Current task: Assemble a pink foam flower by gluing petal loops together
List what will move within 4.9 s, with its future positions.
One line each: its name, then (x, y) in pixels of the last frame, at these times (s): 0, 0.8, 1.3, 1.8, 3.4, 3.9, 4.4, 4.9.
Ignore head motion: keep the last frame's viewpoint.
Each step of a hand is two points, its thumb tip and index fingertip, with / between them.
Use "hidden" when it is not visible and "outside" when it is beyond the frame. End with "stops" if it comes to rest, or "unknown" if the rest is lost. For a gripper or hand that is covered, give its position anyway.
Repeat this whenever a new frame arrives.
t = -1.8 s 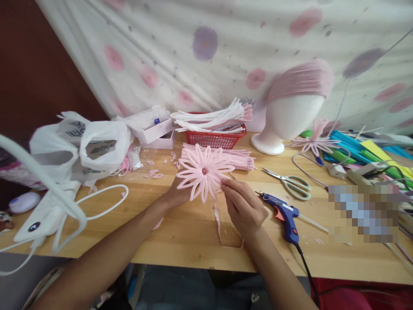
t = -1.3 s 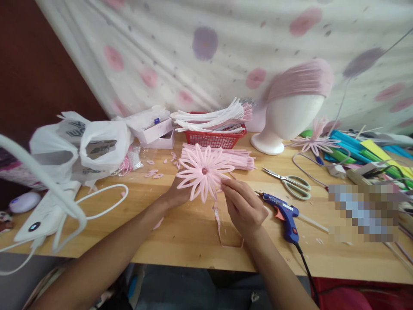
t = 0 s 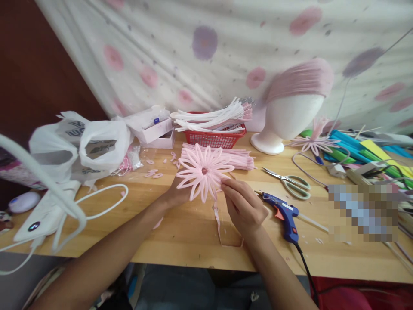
right hand: (227, 192)/(218, 188) (227, 190)/(218, 189) (227, 191)/(218, 190) (226, 191)/(218, 189) (227, 188)/(223, 179) (239, 187)/(239, 171) (219, 191)/(228, 173) (217, 189)/(226, 176)

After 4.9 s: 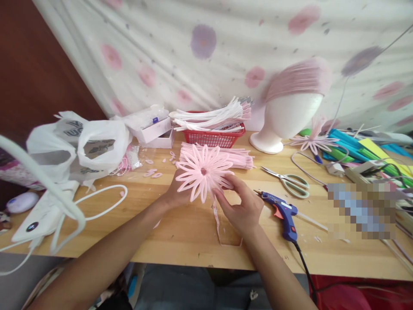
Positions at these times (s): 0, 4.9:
right hand: (216, 188)/(224, 175) (224, 167)/(220, 174)

